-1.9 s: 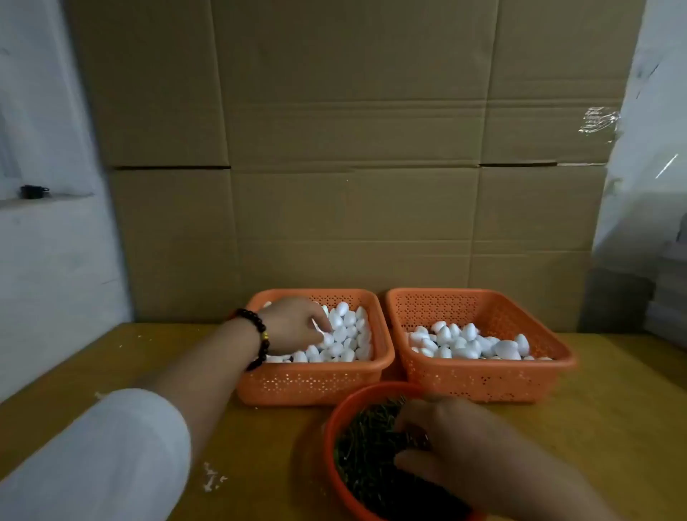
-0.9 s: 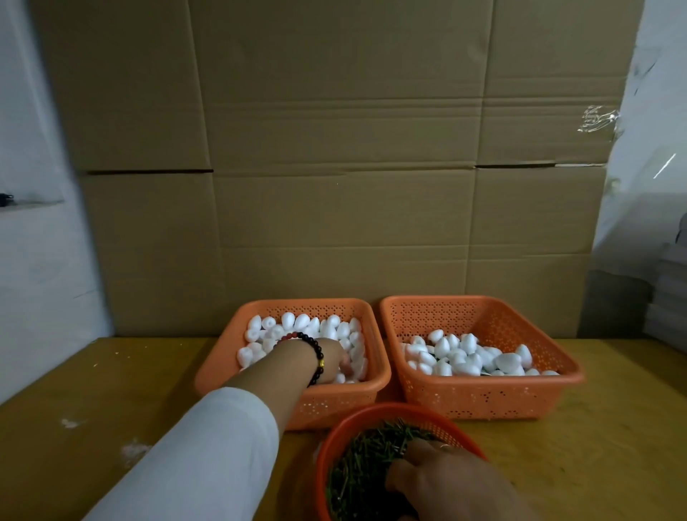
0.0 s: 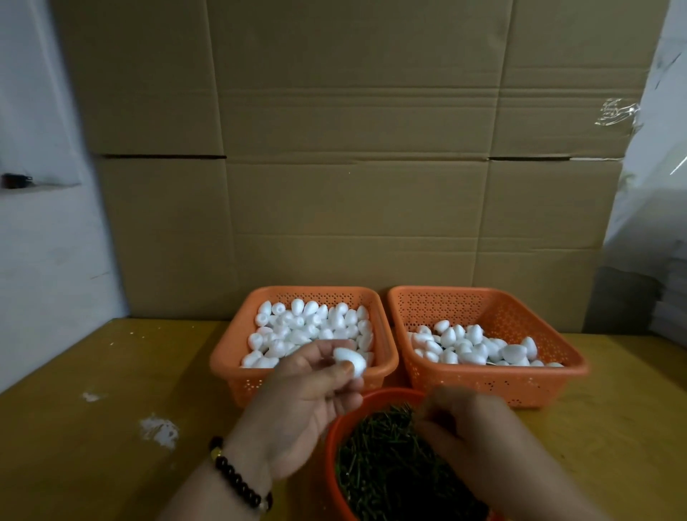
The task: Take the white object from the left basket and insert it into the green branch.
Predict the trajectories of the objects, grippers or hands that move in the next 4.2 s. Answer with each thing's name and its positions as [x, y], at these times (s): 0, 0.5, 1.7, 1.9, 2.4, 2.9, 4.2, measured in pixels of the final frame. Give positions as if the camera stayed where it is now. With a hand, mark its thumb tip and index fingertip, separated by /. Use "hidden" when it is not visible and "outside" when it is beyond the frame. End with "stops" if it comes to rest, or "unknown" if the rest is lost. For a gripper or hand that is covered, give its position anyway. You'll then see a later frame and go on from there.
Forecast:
white foam egg: [349, 362] [368, 393] [360, 378] [369, 383] [378, 390] [373, 381] [366, 391]
left hand: [354, 376]/[363, 354] [370, 409]/[386, 385] [362, 380]/[378, 352] [373, 389]/[388, 355] [385, 409]/[388, 362] [383, 398]/[384, 367] [371, 397]/[376, 380]
right hand: [414, 426]/[413, 428] [428, 391]/[417, 381] [419, 455]/[414, 453] [418, 456]/[415, 453] [415, 455]/[408, 451] [413, 453]/[409, 451] [414, 426]/[414, 431]

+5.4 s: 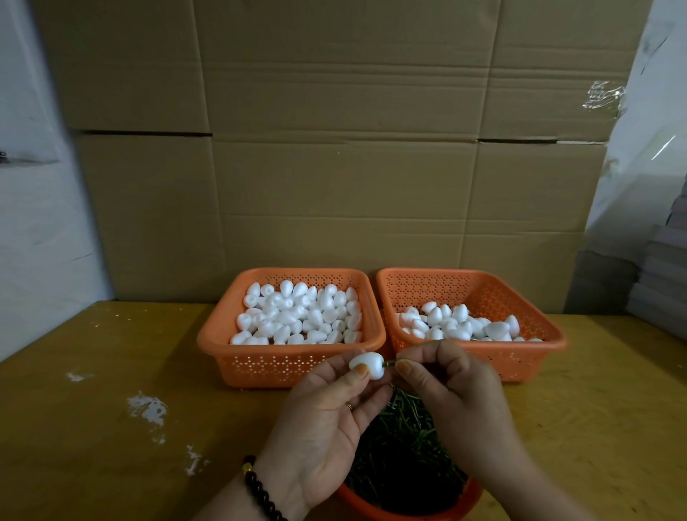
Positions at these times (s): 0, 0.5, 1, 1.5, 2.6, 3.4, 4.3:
white foam egg: [367, 365] [369, 366] [370, 366] [370, 366] [383, 369] [388, 368] [450, 311]
short green stem: [391, 364] [392, 365] [392, 365] [391, 366] [397, 357] [412, 362] hidden
left hand: [373, 373]/[377, 348] [376, 376]/[377, 352] [377, 375]/[378, 351] [375, 375]/[374, 351] [372, 353]/[401, 354] [383, 376]/[388, 362] [374, 384]/[375, 356]
right hand: [399, 366]/[396, 364] [396, 365]/[394, 361] [396, 367]/[393, 363] [395, 367]/[392, 363] [377, 391]/[385, 345] [388, 390]/[390, 336] [449, 315]/[449, 309]

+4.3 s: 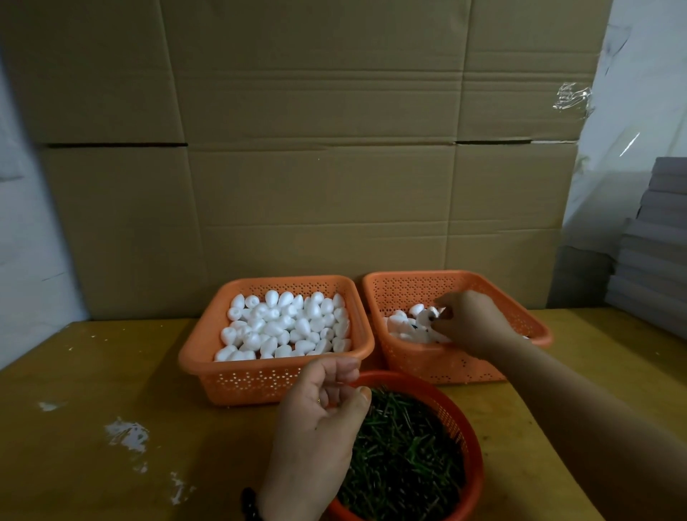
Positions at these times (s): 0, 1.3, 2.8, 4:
white foam egg: hidden hidden [322, 313] [363, 370]
left hand: [364, 394]/[364, 366] [303, 352]/[317, 348] [320, 314]/[328, 306] [374, 391]/[364, 350]
right hand: [436, 317]/[437, 311] [381, 471]/[359, 429] [387, 428]/[381, 409] [405, 398]/[395, 379]

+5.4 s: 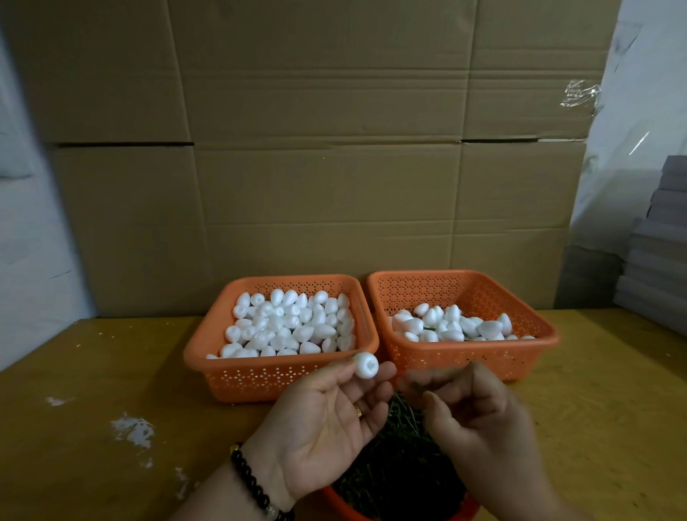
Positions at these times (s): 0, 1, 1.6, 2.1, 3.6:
white foam egg: [365, 365] [377, 374] [384, 383] [386, 386] [380, 376]
short green stem: [411, 394] [399, 389] [401, 396] [403, 399] [400, 376]
left hand: [365, 365]/[386, 357] [382, 380]/[390, 365] [391, 390]/[396, 374] [393, 392]/[399, 378] [383, 383]/[396, 364]
right hand: [419, 401]/[435, 406] [402, 406]/[407, 401] [404, 409]/[407, 406] [404, 409]/[407, 409] [393, 419]/[404, 360]

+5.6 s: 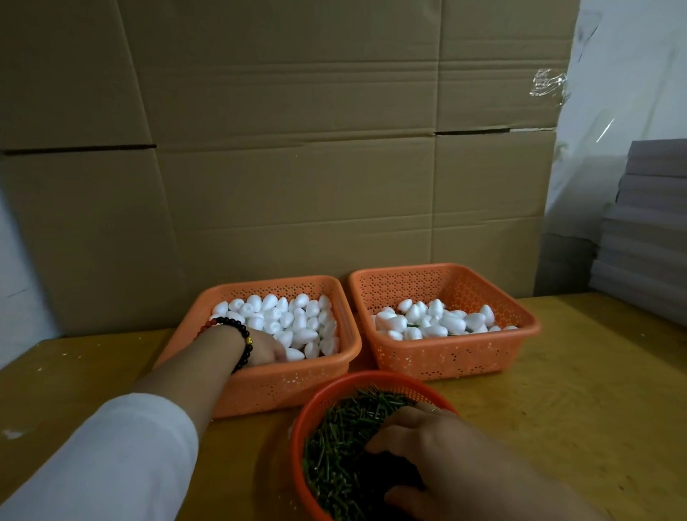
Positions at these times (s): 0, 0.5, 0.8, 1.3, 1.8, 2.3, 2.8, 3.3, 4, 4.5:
white foam egg: hidden [279, 332] [269, 309] [251, 310] [305, 319] [342, 369] [340, 373] [352, 377] [354, 368] [359, 374]
short green stem: hidden hidden hidden hidden [398, 389] [386, 381] [390, 371] [392, 373] stops
left hand: [285, 369]/[279, 355] [291, 342]/[294, 336] [288, 313]/[284, 309] [265, 317]/[263, 312] [316, 319]/[308, 314] [350, 391]/[355, 349] [354, 387]/[346, 359] [364, 399]/[362, 354] [360, 374]/[364, 353] [360, 376]/[371, 362]
right hand: [376, 491]/[348, 431] [383, 465]/[363, 443] [387, 460]/[373, 446] [383, 437]/[383, 439] [400, 386]/[400, 386] [397, 390]/[395, 378] [410, 384]/[402, 372] [412, 387]/[404, 377] [417, 380]/[408, 384] [415, 383]/[407, 387]

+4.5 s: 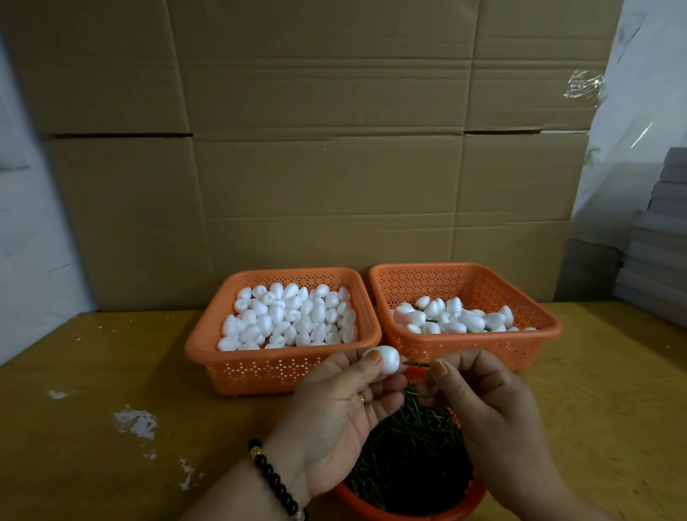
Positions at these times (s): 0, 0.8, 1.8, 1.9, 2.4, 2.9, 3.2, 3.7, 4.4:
white foam egg: [382, 360] [392, 369] [395, 372] [395, 372] [392, 368] [400, 357] [420, 338] [455, 298] [448, 312]
short green stem: [415, 364] [417, 372] [418, 376] [417, 376] [415, 374] [419, 372] [432, 358] [473, 306] [463, 320]
left hand: [384, 361]/[393, 350] [396, 369]/[401, 359] [400, 372]/[403, 361] [401, 372]/[404, 362] [400, 371]/[396, 354] [421, 380]/[401, 347] [396, 367]/[377, 337] [319, 314]/[320, 306] [321, 348]/[302, 338]
right hand: [437, 371]/[428, 376] [429, 380]/[423, 382] [427, 379]/[421, 376] [428, 380]/[422, 377] [419, 382]/[419, 366] [419, 378]/[413, 378] [434, 366]/[423, 373] [479, 307]/[477, 312] [395, 431]/[392, 395]

